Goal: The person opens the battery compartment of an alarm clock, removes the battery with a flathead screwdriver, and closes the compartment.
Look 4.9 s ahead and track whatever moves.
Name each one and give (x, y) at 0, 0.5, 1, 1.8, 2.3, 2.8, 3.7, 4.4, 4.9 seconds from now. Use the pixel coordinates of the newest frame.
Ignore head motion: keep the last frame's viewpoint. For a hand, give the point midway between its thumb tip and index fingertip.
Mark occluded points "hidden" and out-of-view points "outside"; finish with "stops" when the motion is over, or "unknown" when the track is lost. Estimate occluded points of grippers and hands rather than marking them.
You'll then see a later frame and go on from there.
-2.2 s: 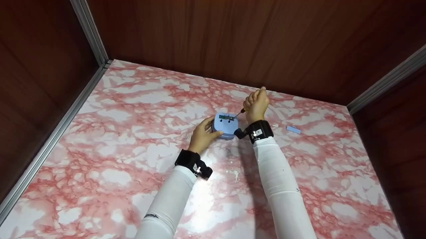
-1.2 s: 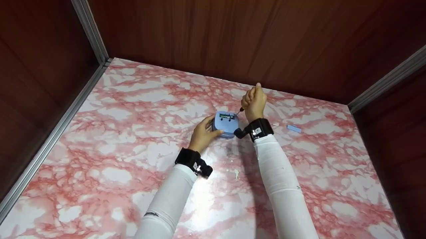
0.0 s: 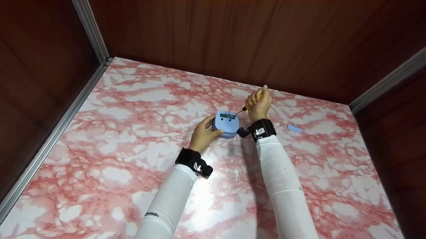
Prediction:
yellow-handled flathead screwdriver: (250, 104) (253, 107) (254, 109) (255, 111) (247, 109) (251, 109) (245, 110) (255, 116) (254, 116)
right hand: (266, 91) (270, 95) (273, 99) (274, 102) (266, 99) (268, 96) (258, 98) (275, 109) (273, 110)

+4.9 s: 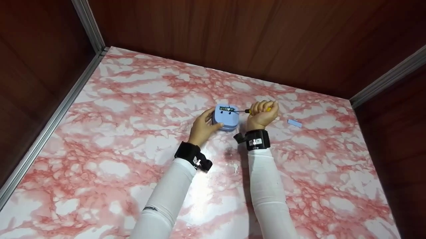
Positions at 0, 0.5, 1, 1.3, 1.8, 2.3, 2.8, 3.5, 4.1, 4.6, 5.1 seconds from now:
yellow-handled flathead screwdriver: (254, 110) (252, 112) (256, 117) (251, 110) (250, 108) (255, 113) (256, 113) (256, 112) (247, 107) (271, 102) (284, 100)
right hand: (274, 104) (272, 108) (276, 114) (269, 104) (268, 101) (276, 108) (276, 110) (275, 108) (268, 100) (293, 96) (291, 93)

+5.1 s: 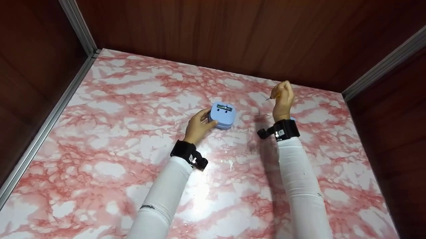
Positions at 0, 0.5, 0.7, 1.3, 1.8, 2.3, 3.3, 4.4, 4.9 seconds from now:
yellow-handled flathead screwdriver: (276, 95) (271, 92) (265, 96) (268, 102) (273, 105) (274, 106) stops
right hand: (282, 88) (271, 92) (267, 96) (268, 101) (271, 106) (270, 106) (265, 101) (232, 113) (231, 112)

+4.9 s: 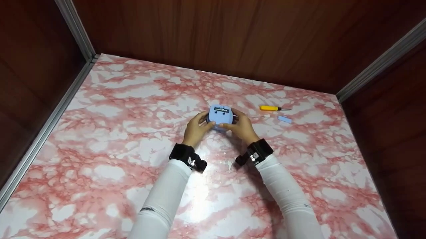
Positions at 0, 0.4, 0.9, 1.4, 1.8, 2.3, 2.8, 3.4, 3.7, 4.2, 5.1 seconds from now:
light blue alarm clock: (220, 117) (219, 118) (218, 118) (218, 119) (218, 119) (218, 119) (216, 119) (212, 119) stops
green and black battery: (222, 110) (219, 111) (216, 112) (215, 113) (214, 114) (215, 114) (215, 114) (213, 113) (213, 113) (213, 113) hidden
right hand: (229, 114) (228, 115) (226, 115) (226, 115) (226, 115) (228, 115) (222, 113) (220, 112) stops

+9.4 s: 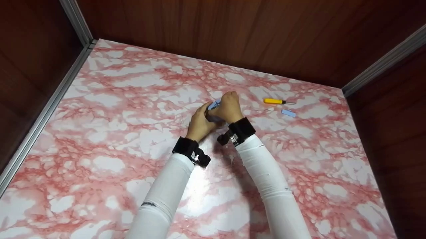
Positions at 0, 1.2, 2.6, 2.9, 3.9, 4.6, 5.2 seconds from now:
green and black battery: hidden (220, 104) (219, 102) (218, 102) (221, 99) (232, 97) (243, 96)
right hand: (219, 105) (222, 103) (220, 100) (220, 102) (221, 93) (231, 91) (243, 91)

